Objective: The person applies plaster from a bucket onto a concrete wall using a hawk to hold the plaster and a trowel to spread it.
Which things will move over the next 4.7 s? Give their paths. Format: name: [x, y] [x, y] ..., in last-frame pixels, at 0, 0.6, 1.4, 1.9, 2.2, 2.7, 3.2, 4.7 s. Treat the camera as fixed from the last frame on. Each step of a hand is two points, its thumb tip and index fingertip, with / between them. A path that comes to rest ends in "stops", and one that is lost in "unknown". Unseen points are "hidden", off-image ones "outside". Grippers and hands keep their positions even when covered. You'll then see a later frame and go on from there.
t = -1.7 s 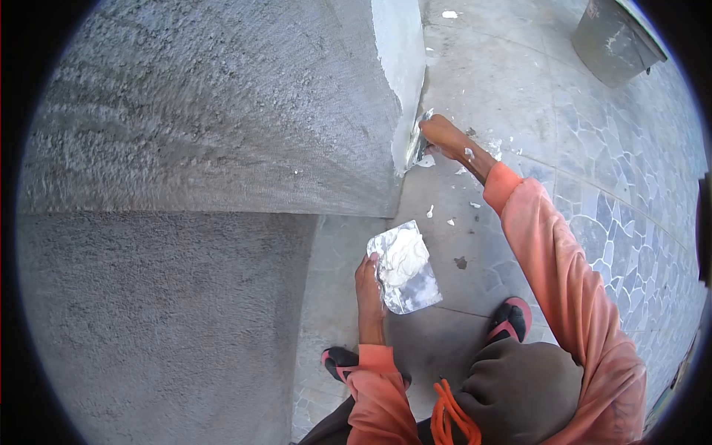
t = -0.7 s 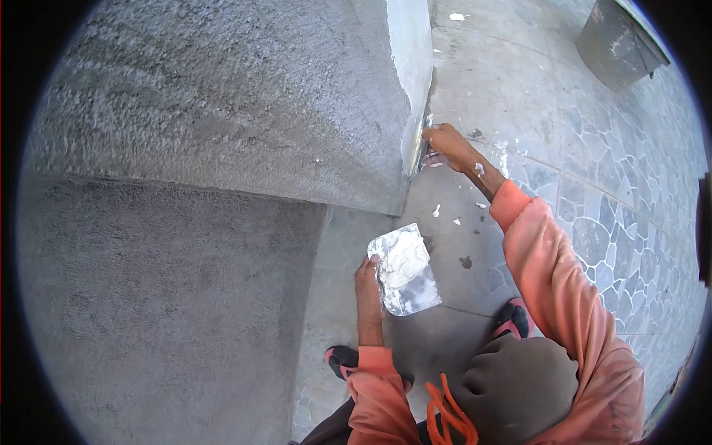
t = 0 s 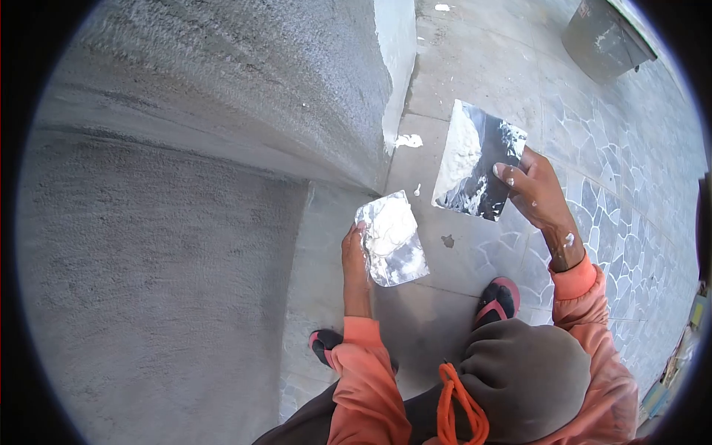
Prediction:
dark steel plastering blade (trowel): [477, 160] [527, 200] [472, 220] [470, 230] [453, 210] [388, 175] [415, 173] [372, 159]
silver metal plaster plate (hawk): [393, 239] [424, 216] [427, 214] [411, 217] [404, 228] [372, 257] [367, 256] [366, 254]
left hand: [361, 224]/[376, 215] [390, 198]/[408, 188] [407, 194]/[421, 186] [385, 203]/[397, 194] [379, 215]/[389, 208] [346, 246]/[353, 240] [340, 245]/[351, 239] [340, 245]/[344, 236]
right hand: [499, 163]/[489, 153] [541, 221]/[533, 193] [489, 220]/[483, 201] [473, 214]/[472, 206] [467, 194]/[466, 185] [394, 164]/[390, 166] [425, 168]/[420, 161] [372, 153]/[371, 158]

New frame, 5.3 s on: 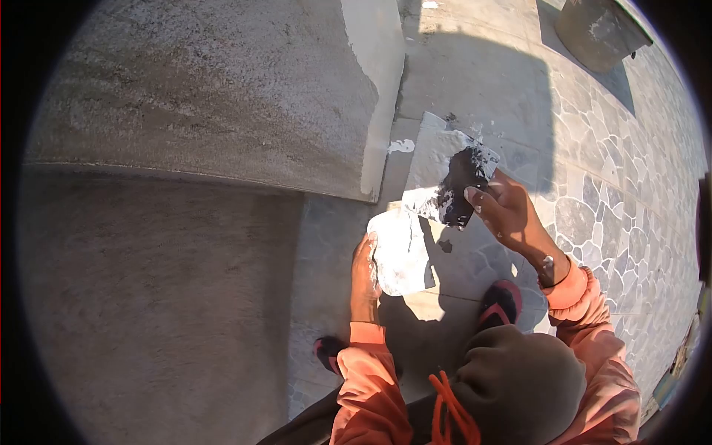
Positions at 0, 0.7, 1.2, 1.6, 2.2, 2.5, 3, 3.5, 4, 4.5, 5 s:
dark steel plastering blade (trowel): [451, 172] [475, 219] [529, 214] [512, 236] [500, 238] [496, 233] [477, 224] [442, 210] [375, 206] [403, 200] [389, 198]
silver metal plaster plate (hawk): [400, 251] [425, 225] [427, 206] [432, 193] [426, 198] [433, 201] [430, 220] [385, 255] [336, 271] stops
left hand: [369, 237]/[381, 228] [399, 207]/[416, 198] [388, 199]/[402, 189] [394, 195]/[401, 178] [390, 199]/[399, 184] [401, 203]/[412, 189] [409, 214]/[418, 202] [358, 247]/[366, 240] [307, 272]/[312, 259] stops
right hand: [474, 194]/[459, 178] [489, 256]/[467, 240] [545, 212]/[537, 199] [529, 228]/[522, 223] [516, 227]/[512, 222] [514, 220]/[509, 216] [499, 209]/[493, 208] [461, 192]/[448, 194] [371, 200]/[383, 193] [411, 194]/[410, 182] [385, 197]/[382, 181]

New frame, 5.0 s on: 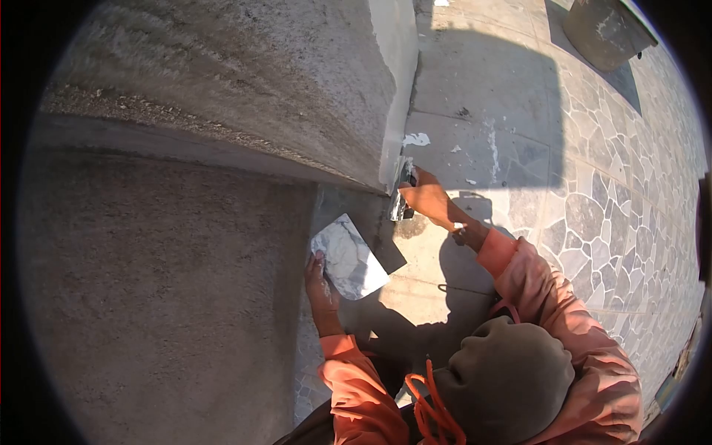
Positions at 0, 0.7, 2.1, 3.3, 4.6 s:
dark steel plastering blade (trowel): [404, 189] [407, 172] [412, 189] [404, 178] [521, 235]
silver metal plaster plate (hawk): [348, 257] [349, 254] [350, 254] [349, 256] [471, 194]
left hand: [319, 259]/[321, 246] [318, 252]/[323, 240] [320, 253]/[321, 241] [318, 255]/[319, 244] [446, 191]/[454, 179]
right hand: [400, 187]/[397, 173] [419, 174]/[420, 156] [416, 186]/[413, 175] [401, 175]/[396, 173] [539, 239]/[529, 223]

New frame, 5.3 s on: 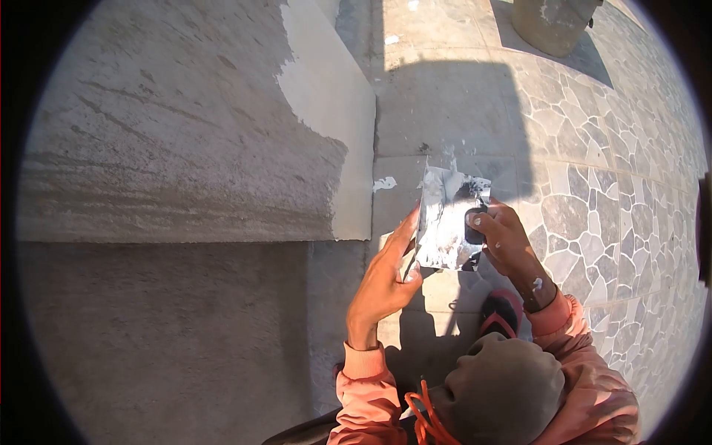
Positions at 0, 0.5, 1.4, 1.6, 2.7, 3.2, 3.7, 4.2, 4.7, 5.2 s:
dark steel plastering blade (trowel): [457, 220] [458, 216] [435, 218] [432, 218] [294, 202] [186, 210] [266, 206] [337, 222] [270, 254] [157, 260]
silver metal plaster plate (hawk): [418, 228] [428, 198] [400, 214] [397, 213] [446, 235] [443, 235] [444, 243] [451, 255] [451, 245] [436, 244]
left hand: [415, 272]/[412, 216] [411, 258]/[424, 206] [385, 256]/[391, 225] [382, 262]/[388, 233] [434, 263]/[436, 242] [434, 259]/[434, 238] [434, 261]/[433, 241] [444, 268]/[441, 252] [441, 265]/[439, 245] [429, 261]/[426, 245]
right hand: [472, 217]/[466, 234] [476, 213]/[466, 220] [463, 216]/[459, 214] [457, 210]/[456, 207] [293, 171]/[294, 179] [143, 160]/[169, 167] [277, 172]/[280, 176] [337, 207]/[338, 210] [263, 235]/[266, 232] [138, 274]/[117, 218]

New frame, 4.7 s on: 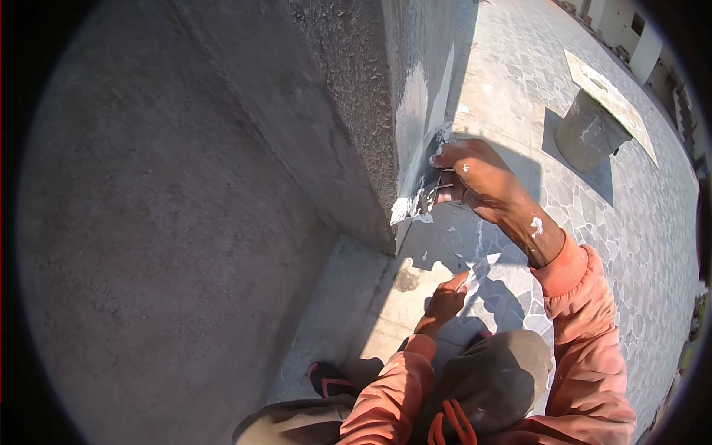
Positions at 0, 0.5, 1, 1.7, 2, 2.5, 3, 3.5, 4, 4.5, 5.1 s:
dark steel plastering blade (trowel): [421, 178] [465, 81] [450, 192] [455, 138] [442, 207] [434, 191] [438, 131] [504, 57] [526, 212] [508, 241] [507, 256]
silver metal plaster plate (hawk): [477, 274] [463, 270] [432, 280] [457, 298] [453, 298] [454, 296] [458, 292] [454, 277] [463, 247] [476, 240] [488, 239]
left hand: [465, 287]/[465, 272] [453, 283]/[453, 269] [424, 286]/[426, 274] [447, 298]/[442, 286] [443, 297]/[442, 287] [445, 295]/[443, 286] [448, 291]/[449, 284] [439, 276]/[442, 264] [445, 240]/[450, 234] [460, 234]/[464, 229] [467, 234]/[469, 233]
right hand: [438, 156]/[429, 159] [521, 74]/[501, 40] [467, 189]/[464, 188] [473, 130]/[466, 135] [455, 200]/[454, 203] [434, 182]/[428, 187] [447, 95]/[441, 112] [545, 28]/[524, 27] [530, 244]/[527, 213] [520, 263]/[510, 246] [498, 252]/[492, 249]

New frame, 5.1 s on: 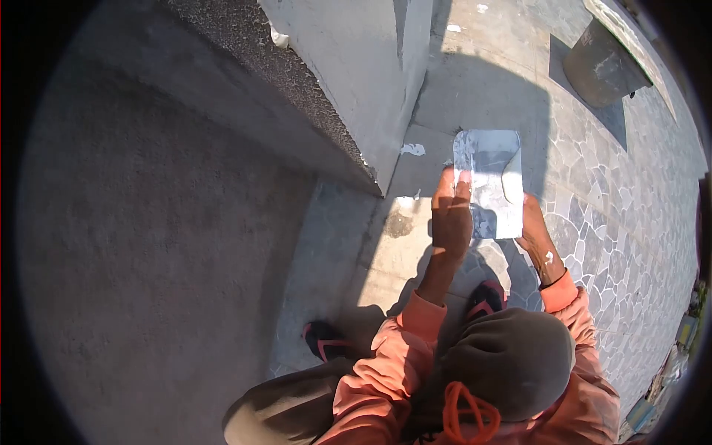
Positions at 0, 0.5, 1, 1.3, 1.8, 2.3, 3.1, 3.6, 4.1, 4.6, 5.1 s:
dark steel plastering blade (trowel): [513, 206] [512, 219] [510, 191] [486, 120] [415, 103] [421, 127] [410, 47] [470, 44] [419, 122] [415, 67] [350, 77]
silver metal plaster plate (hawk): [488, 184] [470, 167] [485, 174] [455, 203] [447, 223] [445, 224] [453, 225] [451, 225] [450, 233] [455, 231] [476, 212]
left hand: [461, 177]/[464, 174] [457, 188]/[451, 178] [472, 199]/[472, 177] [438, 201]/[441, 192] [428, 217]/[432, 211] [429, 218]/[434, 215] [434, 215]/[440, 213] [433, 216]/[439, 212] [434, 224]/[441, 224] [440, 222]/[444, 221] [441, 223]/[446, 222]
right hand: [502, 195]/[495, 190] [523, 220]/[522, 204] [525, 191]/[522, 178] [505, 117]/[495, 108] [417, 93]/[414, 97] [428, 118]/[422, 118] [414, 25]/[408, 37] [488, 37]/[482, 36] [419, 109]/[411, 109] [421, 67]/[418, 68] [333, 167]/[361, 67]

